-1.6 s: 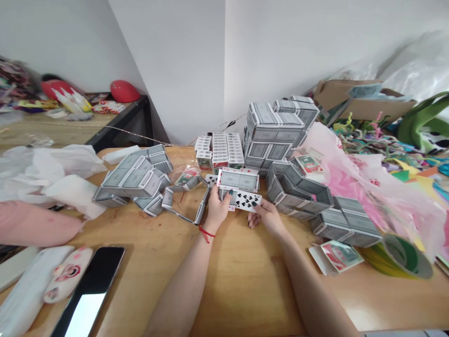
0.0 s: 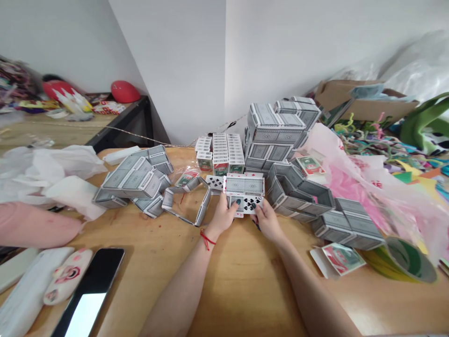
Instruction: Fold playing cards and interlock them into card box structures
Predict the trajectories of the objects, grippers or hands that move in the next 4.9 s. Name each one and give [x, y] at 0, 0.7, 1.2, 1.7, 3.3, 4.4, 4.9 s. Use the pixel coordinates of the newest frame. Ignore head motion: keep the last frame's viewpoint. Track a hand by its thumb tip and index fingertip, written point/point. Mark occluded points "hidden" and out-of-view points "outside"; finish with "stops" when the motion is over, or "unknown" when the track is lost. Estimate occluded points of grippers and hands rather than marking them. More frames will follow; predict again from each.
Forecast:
interlocked playing card panel: [244, 191] [246, 192] [247, 192] [246, 192] [242, 215] [245, 227] [248, 228]
spades playing card: [248, 203] [248, 204] [248, 205] [248, 203] hidden [256, 212] [258, 213]
right hand: [254, 203]/[253, 207] [251, 205]/[250, 208] [250, 205]/[251, 208] [251, 204]/[251, 208] [255, 205]/[257, 197] [252, 207]/[257, 213] [256, 208]/[258, 214]

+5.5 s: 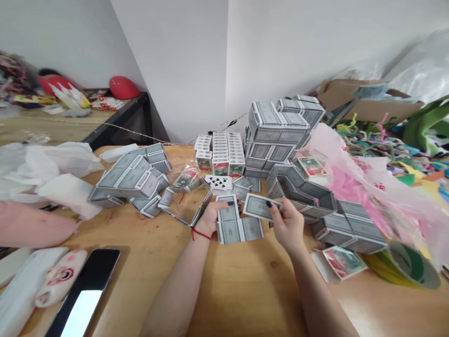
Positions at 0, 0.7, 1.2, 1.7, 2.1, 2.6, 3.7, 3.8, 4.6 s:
interlocked playing card panel: [236, 226] [237, 227] [238, 228] [239, 228] [240, 231] [240, 232] [241, 222] [241, 220] [242, 218]
spades playing card: [261, 208] [257, 208] [252, 213] [250, 213] [250, 215] [250, 215] [252, 207] stops
left hand: [229, 206]/[236, 201] [233, 207]/[239, 206] [234, 205]/[240, 205] [236, 204]/[242, 205] [237, 203]/[244, 206] [238, 205]/[243, 205] [238, 202]/[238, 196] [236, 200]/[235, 191] [240, 203]/[241, 197]
right hand: [273, 204]/[271, 208] [265, 206]/[264, 209] [261, 210]/[262, 214] [257, 208]/[257, 214] [255, 208]/[256, 214] [254, 208]/[254, 214] [256, 207]/[251, 208] [257, 206]/[252, 207] [257, 210]/[262, 218]

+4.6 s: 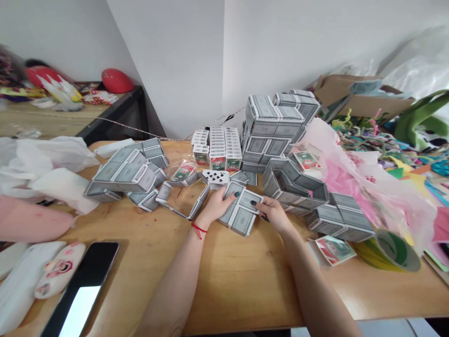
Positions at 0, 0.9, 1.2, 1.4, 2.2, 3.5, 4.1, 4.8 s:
left hand: [237, 196]/[238, 191] [237, 197]/[235, 196] [237, 198]/[233, 199] [237, 199]/[233, 199] [239, 201]/[235, 199] [233, 195]/[237, 192] [235, 196]/[238, 195] [237, 198]/[238, 187]

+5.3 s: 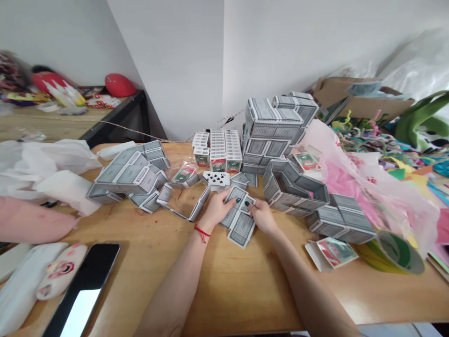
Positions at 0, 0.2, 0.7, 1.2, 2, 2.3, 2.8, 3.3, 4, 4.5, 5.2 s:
interlocked playing card panel: [239, 217] [239, 216] [239, 216] [240, 216] [242, 215] [241, 214] [241, 214] [244, 193] [240, 185] [243, 185] [240, 183]
left hand: [237, 200]/[239, 189] [237, 200]/[238, 188] [237, 198]/[237, 186] [236, 197]/[237, 187] [242, 204]/[238, 186] [241, 205]/[237, 185] [240, 204]/[236, 185] [223, 189]/[225, 180] [237, 197]/[235, 188] [240, 198]/[236, 188] [240, 196]/[238, 188]
right hand: [245, 203]/[249, 210] [244, 202]/[248, 208] [245, 202]/[250, 209] [245, 202]/[251, 208] [248, 201]/[253, 209] [248, 203]/[251, 209] [248, 202]/[251, 209] [259, 210]/[249, 206] [245, 204]/[248, 198] [247, 204]/[244, 209] [244, 203]/[241, 208]

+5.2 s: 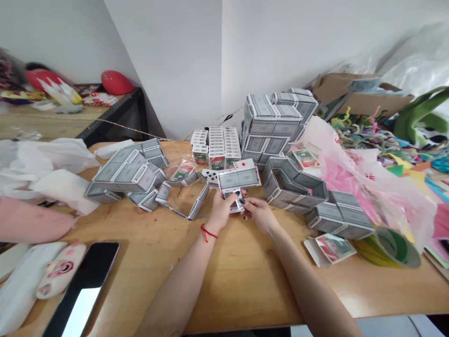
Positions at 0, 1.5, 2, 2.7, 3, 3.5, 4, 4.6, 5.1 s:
interlocked playing card panel: [239, 181] [248, 187] [246, 186] [241, 183] [242, 183] [246, 184] [240, 180] [244, 183] [246, 185]
right hand: [243, 201]/[240, 206] [248, 198]/[250, 208] [245, 197]/[247, 205] [239, 201]/[241, 211] [241, 201]/[246, 213] [247, 197]/[244, 198] [242, 198]/[241, 201] [242, 201]/[245, 204] [239, 204]/[237, 209]

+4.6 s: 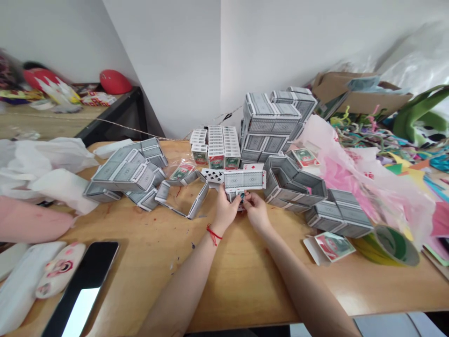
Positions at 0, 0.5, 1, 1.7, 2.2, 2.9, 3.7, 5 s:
interlocked playing card panel: [243, 182] [245, 183] [245, 185] [234, 182] [252, 183] [268, 191] [269, 201] [237, 172]
spades playing card: hidden hidden hidden [240, 199] [252, 201] [270, 213] [274, 222] hidden
ring of folded playing cards: [182, 195] [182, 195] [182, 195] [182, 195] [179, 192] [203, 189] [230, 191] [228, 192]
left hand: [241, 195]/[234, 184] [245, 194]/[239, 188] [246, 195]/[242, 188] [232, 189]/[224, 176] [219, 184]/[224, 182] [192, 178]/[192, 176] [230, 215]/[228, 190] [243, 221]/[229, 195]
right hand: [241, 200]/[245, 203] [238, 202]/[237, 208] [238, 203]/[237, 210] [247, 197]/[243, 200] [254, 197]/[253, 190] [293, 192]/[271, 184] [299, 188]/[260, 177] [232, 179]/[245, 166]

